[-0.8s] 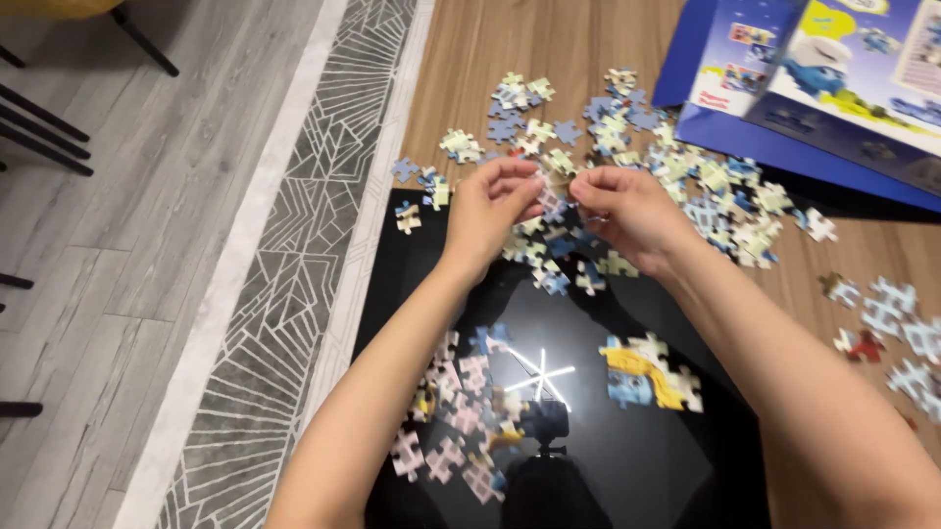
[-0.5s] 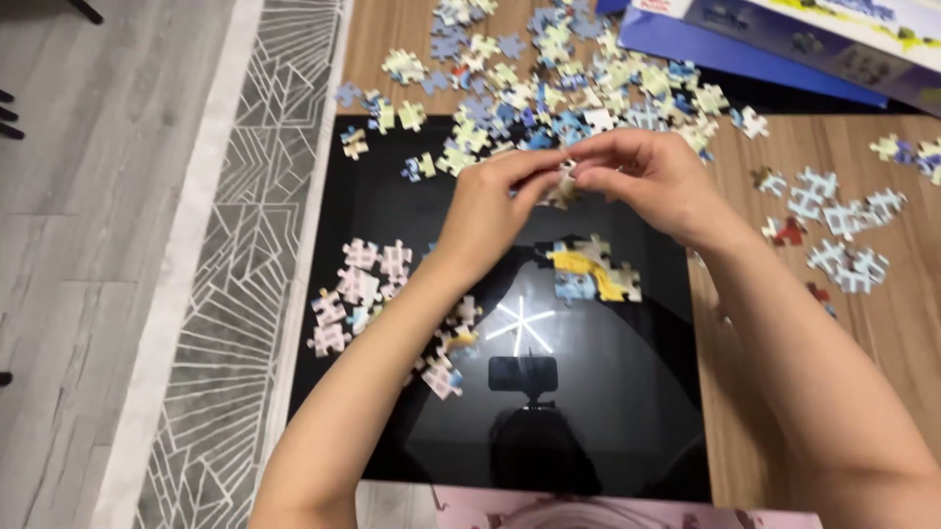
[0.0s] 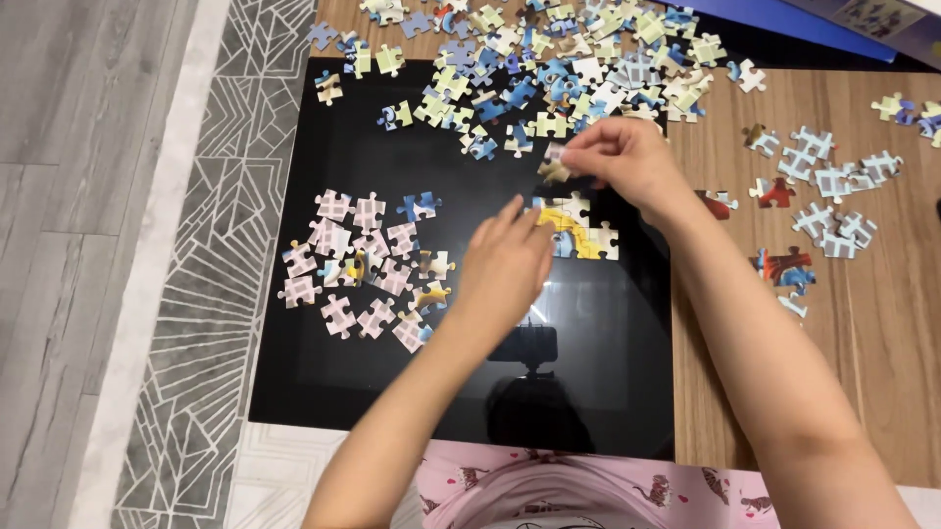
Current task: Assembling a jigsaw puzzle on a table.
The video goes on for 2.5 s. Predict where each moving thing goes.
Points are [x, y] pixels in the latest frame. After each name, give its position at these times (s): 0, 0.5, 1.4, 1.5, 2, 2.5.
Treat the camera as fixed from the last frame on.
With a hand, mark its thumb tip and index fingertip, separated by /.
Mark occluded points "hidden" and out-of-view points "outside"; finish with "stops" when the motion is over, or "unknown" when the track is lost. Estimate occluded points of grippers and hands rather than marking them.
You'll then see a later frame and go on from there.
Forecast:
pink and brown puzzle piece: [554, 163] [552, 187] stops
left hand: [552, 244]/[549, 221] [568, 267]/[552, 233] [567, 265]/[557, 234] [567, 266]/[557, 235] [564, 267]/[554, 236] [572, 284]/[567, 245]
right hand: [570, 158]/[569, 154] [559, 181]/[564, 176] [563, 202]/[551, 191] [569, 209]/[549, 203] [576, 187]/[572, 174] [553, 197]/[568, 177]

